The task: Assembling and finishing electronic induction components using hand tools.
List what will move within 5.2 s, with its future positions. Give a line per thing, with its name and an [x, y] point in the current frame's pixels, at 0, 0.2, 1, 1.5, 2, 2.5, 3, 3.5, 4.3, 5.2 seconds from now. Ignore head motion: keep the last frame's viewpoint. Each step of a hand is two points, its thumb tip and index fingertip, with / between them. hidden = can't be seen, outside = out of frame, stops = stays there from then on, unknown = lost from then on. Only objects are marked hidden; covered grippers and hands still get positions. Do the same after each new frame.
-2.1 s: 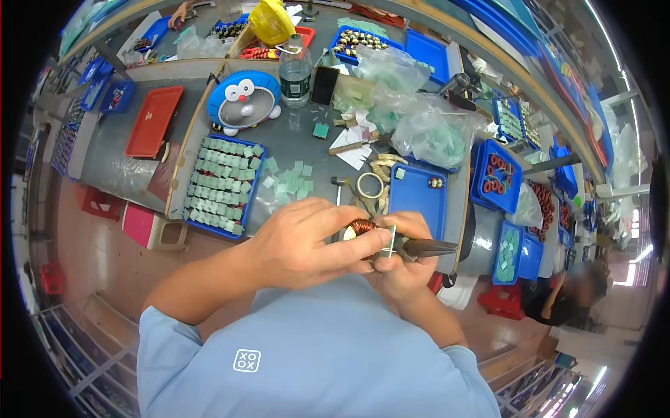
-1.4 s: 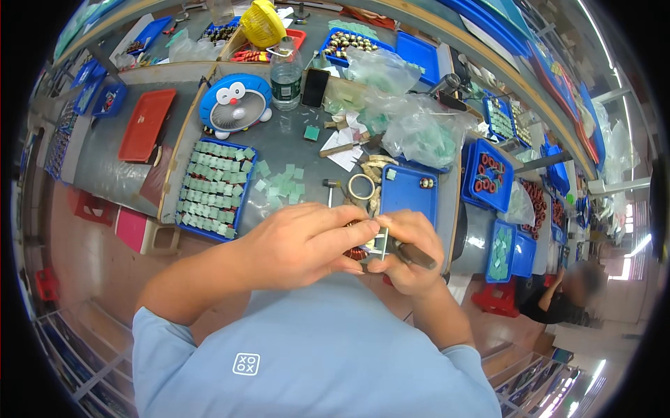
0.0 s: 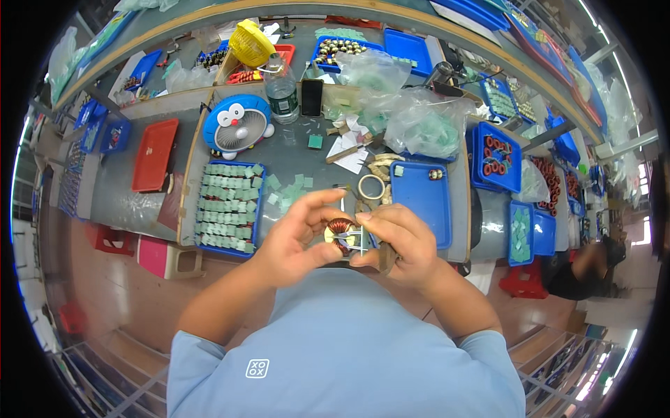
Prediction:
copper coil inductor with green base plate: [344, 236] [331, 223] [281, 183] [283, 198] [325, 234] [351, 250] [346, 236] [350, 227] [317, 206] [276, 195]
long-nose pliers with wrapped handles: [385, 255] [364, 235] [314, 226] [345, 233] [379, 228] [399, 247] [387, 217] [387, 238] [397, 212] [313, 237]
left hand: [337, 242]/[346, 205] [309, 202]/[334, 212] [259, 190]/[288, 173] [279, 213]/[294, 185] [327, 257]/[328, 214] [355, 268]/[358, 231] [355, 252]/[351, 213] [342, 216]/[356, 222] [298, 203]/[328, 202] [253, 200]/[288, 188]
right hand: [349, 263]/[362, 217] [330, 247]/[338, 206] [300, 242]/[296, 219] [328, 252]/[328, 223] [337, 252]/[342, 221] [361, 267]/[365, 231] [367, 230]/[359, 222] [357, 245]/[365, 202] [365, 227]/[372, 193] [298, 257]/[300, 245]

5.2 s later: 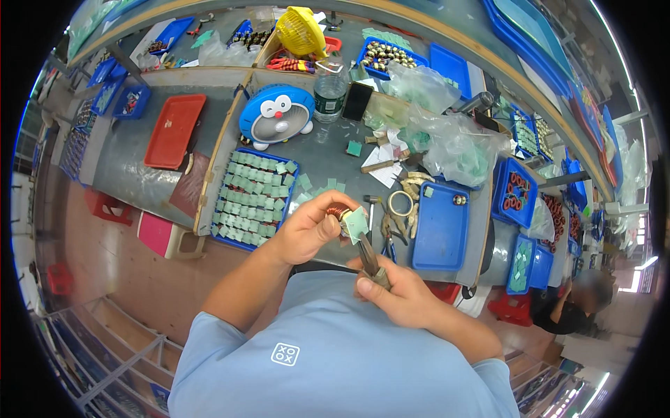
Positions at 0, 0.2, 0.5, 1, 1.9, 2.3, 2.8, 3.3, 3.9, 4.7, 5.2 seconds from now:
copper coil inductor with green base plate: [348, 220] [345, 218] [342, 219] [337, 207] [309, 184] [321, 184] [334, 192] [350, 206] [362, 213] [343, 198] [330, 202]
long-nose pliers with wrapped handles: [372, 263] [372, 264] [368, 268] [357, 256] [345, 211] [358, 204] [367, 211] [381, 227] [391, 234] [373, 215] [365, 225]
left hand: [329, 226]/[355, 212] [330, 218]/[358, 209] [329, 223]/[352, 219] [328, 206]/[346, 208] [308, 191]/[314, 187] [324, 189]/[323, 189] [341, 205]/[333, 192] [353, 217]/[348, 209] [365, 215]/[363, 218] [334, 197]/[346, 201] [333, 204]/[330, 206]
right hand: [360, 284]/[353, 267] [355, 283]/[354, 276] [346, 282]/[350, 283] [338, 265]/[345, 274] [330, 228]/[341, 195] [345, 220]/[355, 196] [354, 231]/[362, 214] [374, 244]/[380, 233] [381, 253]/[383, 246] [362, 236]/[368, 224] [357, 248]/[359, 239]

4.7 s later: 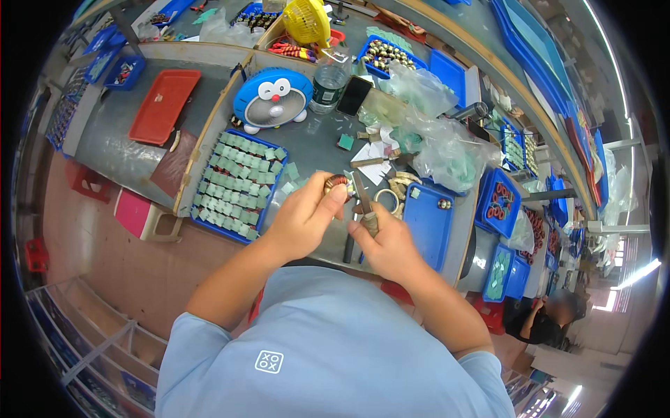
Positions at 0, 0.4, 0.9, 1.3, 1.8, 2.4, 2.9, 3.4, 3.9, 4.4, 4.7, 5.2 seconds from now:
copper coil inductor with green base plate: [339, 186] [326, 189] [311, 166] [317, 161] [331, 161] [387, 226] [389, 240] [363, 216] [353, 202] [348, 199] [333, 193] [317, 172]
long-nose pliers with wrapped handles: [365, 207] [358, 216] [342, 197] [349, 194] [390, 193] [407, 241] [408, 251] [389, 241] [379, 232] [370, 229] [361, 226] [346, 205]
left hand: [331, 183]/[341, 190] [330, 190]/[324, 193] [313, 164]/[316, 175] [324, 163]/[321, 169] [313, 163]/[338, 163] [382, 248]/[388, 209] [387, 259]/[398, 226] [373, 240]/[372, 202] [359, 212]/[354, 200] [352, 206]/[344, 202] [337, 194]/[339, 203] [325, 175]/[321, 185]
right hand: [354, 228]/[360, 216] [348, 239]/[350, 230] [331, 226]/[339, 212] [335, 215]/[347, 202] [376, 207]/[392, 183] [396, 252]/[413, 222] [407, 261]/[414, 227] [376, 258]/[375, 236] [363, 251]/[369, 227] [357, 250]/[361, 236] [346, 266]/[344, 257] [327, 233]/[333, 215]

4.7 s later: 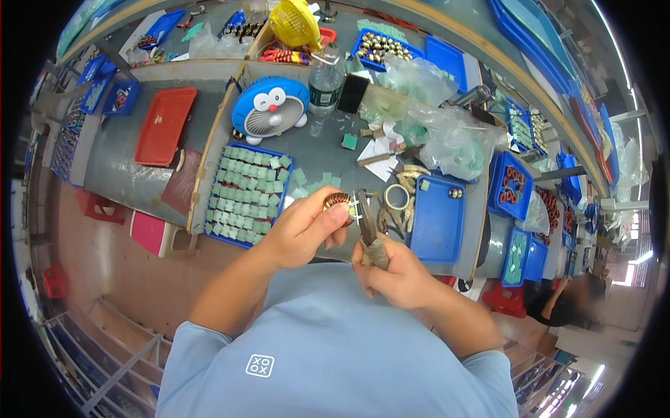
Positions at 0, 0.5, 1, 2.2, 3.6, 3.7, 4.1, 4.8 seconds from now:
copper coil inductor with green base plate: [339, 205] [322, 185] [314, 189] [323, 162] [414, 222] [416, 226] [408, 244] [422, 265]
long-nose pliers with wrapped handles: [370, 233] [354, 213] [351, 215] [355, 179] [452, 225] [454, 224] [444, 235] [437, 264]
left hand: [342, 206]/[346, 213] [329, 188]/[326, 197] [319, 189]/[318, 198] [331, 166]/[334, 171] [401, 229]/[414, 209] [406, 236]/[408, 205] [407, 256]/[400, 233] [430, 282]/[425, 251]
right hand: [358, 273]/[356, 265] [338, 242]/[343, 223] [345, 240]/[350, 220] [354, 201]/[367, 188] [421, 243]/[432, 207] [422, 242]/[430, 208] [420, 257]/[412, 234] [406, 267]/[427, 246]

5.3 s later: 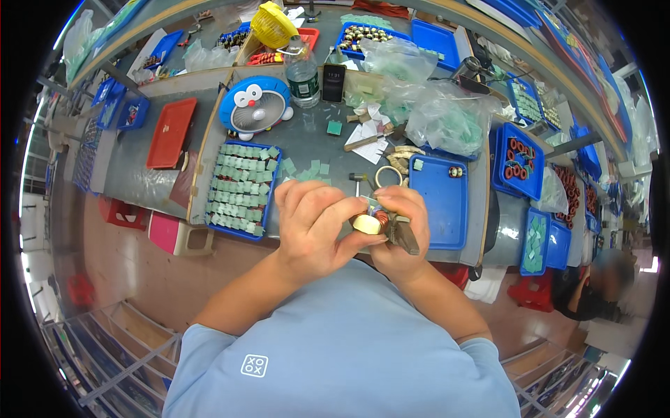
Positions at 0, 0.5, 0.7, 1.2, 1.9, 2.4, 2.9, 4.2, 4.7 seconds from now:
copper coil inductor with green base plate: [368, 220] [357, 226] [356, 219] [373, 227] [351, 194] [305, 165] [271, 164] [301, 201] [304, 192]
long-nose pliers with wrapped handles: [402, 233] [392, 234] [388, 224] [420, 222] [393, 202] [359, 177] [332, 221] hidden hidden
left hand: [381, 236]/[359, 204] [361, 252]/[344, 195] [354, 246]/[348, 205] [362, 242]/[362, 204] [341, 214]/[343, 175] [291, 169]/[299, 147] [249, 151]/[291, 158] [286, 196]/[300, 198] [288, 208]/[295, 169]
right hand: [357, 224]/[381, 198] [348, 235]/[367, 206] [352, 231]/[369, 199] [378, 242]/[382, 202] [356, 216]/[370, 175] [337, 197]/[345, 171] [329, 234]/[337, 221] [301, 213]/[312, 189] [302, 211]/[306, 202]

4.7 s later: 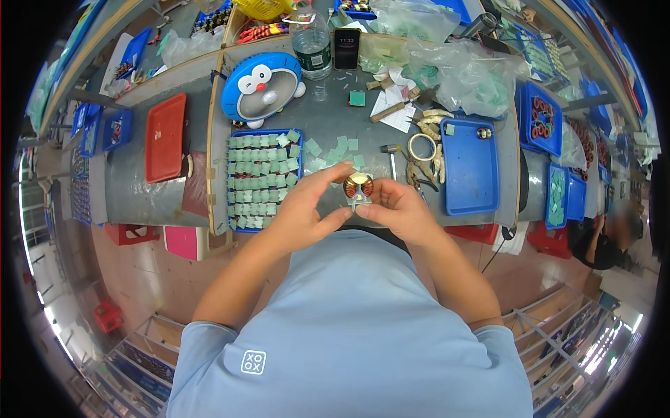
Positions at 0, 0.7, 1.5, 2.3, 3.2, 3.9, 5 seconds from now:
copper coil inductor with green base plate: [358, 188] [361, 192] [336, 173] [322, 137] [312, 89] [299, 101] [275, 139]
small mallet with yellow and black head: [393, 166] [393, 166] [393, 166] [421, 159] [515, 221] [372, 140] [422, 153]
left hand: [344, 210]/[346, 163] [352, 206]/[358, 174] [316, 149]/[352, 170] [309, 115]/[331, 115] [278, 56]/[315, 67] [260, 73]/[303, 74] [239, 112]/[283, 92]
right hand: [360, 209]/[359, 196] [360, 215]/[359, 204] [390, 190]/[400, 183] [414, 180]/[422, 167] [399, 211]/[423, 175] [371, 191]/[382, 155] [392, 220]/[388, 169]

